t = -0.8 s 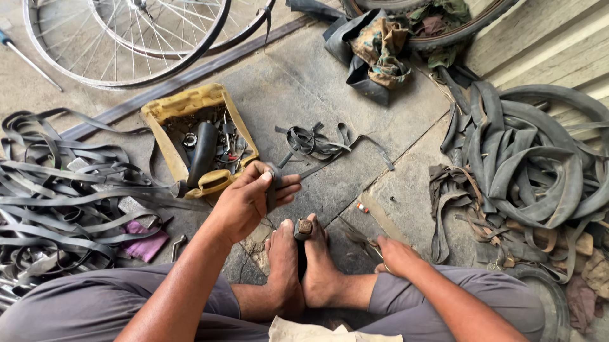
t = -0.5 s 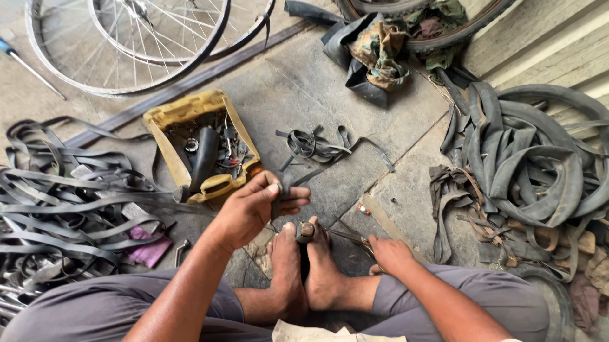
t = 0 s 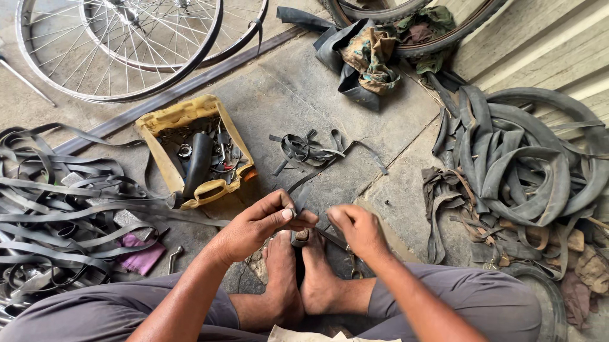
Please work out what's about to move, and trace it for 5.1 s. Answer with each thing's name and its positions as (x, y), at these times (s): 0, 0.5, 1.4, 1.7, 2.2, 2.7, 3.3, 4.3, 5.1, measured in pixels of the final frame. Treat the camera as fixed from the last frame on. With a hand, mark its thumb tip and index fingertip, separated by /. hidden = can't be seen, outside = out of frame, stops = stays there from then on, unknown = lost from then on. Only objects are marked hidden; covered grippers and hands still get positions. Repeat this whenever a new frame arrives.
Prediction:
black rubber strip: (294, 206) (314, 194) (328, 195) (318, 205) (328, 211) (333, 208) (312, 204) (297, 194) (299, 192)
left hand: (289, 210)/(292, 216) (284, 201)/(287, 205) (287, 200)/(290, 204) (283, 205)/(297, 183) (318, 225)/(320, 237) (308, 221)/(310, 230) (279, 191)/(269, 194) (290, 206)/(294, 201) (293, 201)/(295, 203)
right hand: (336, 214)/(333, 214) (322, 189)/(319, 193) (343, 193)/(349, 177) (337, 191)/(334, 188) (374, 168)/(373, 168) (409, 172)/(413, 165) (393, 236)/(393, 249) (315, 201)/(298, 179) (301, 197)/(293, 189)

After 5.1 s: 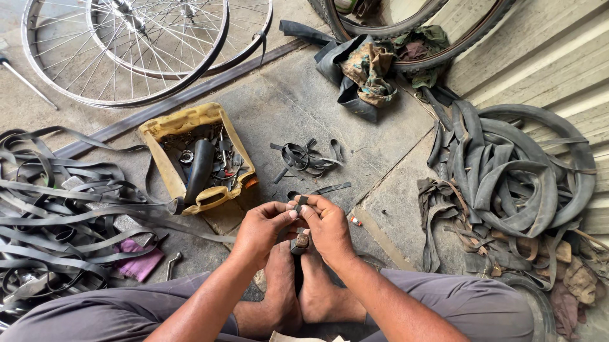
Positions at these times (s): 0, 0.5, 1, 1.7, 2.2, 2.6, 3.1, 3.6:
right hand: (302, 208)/(295, 199) (299, 212)/(290, 205) (302, 201)/(295, 199) (305, 198)/(301, 192) (298, 201)/(297, 197) (297, 201)/(296, 198) (308, 193)/(305, 183) (294, 204)/(298, 185)

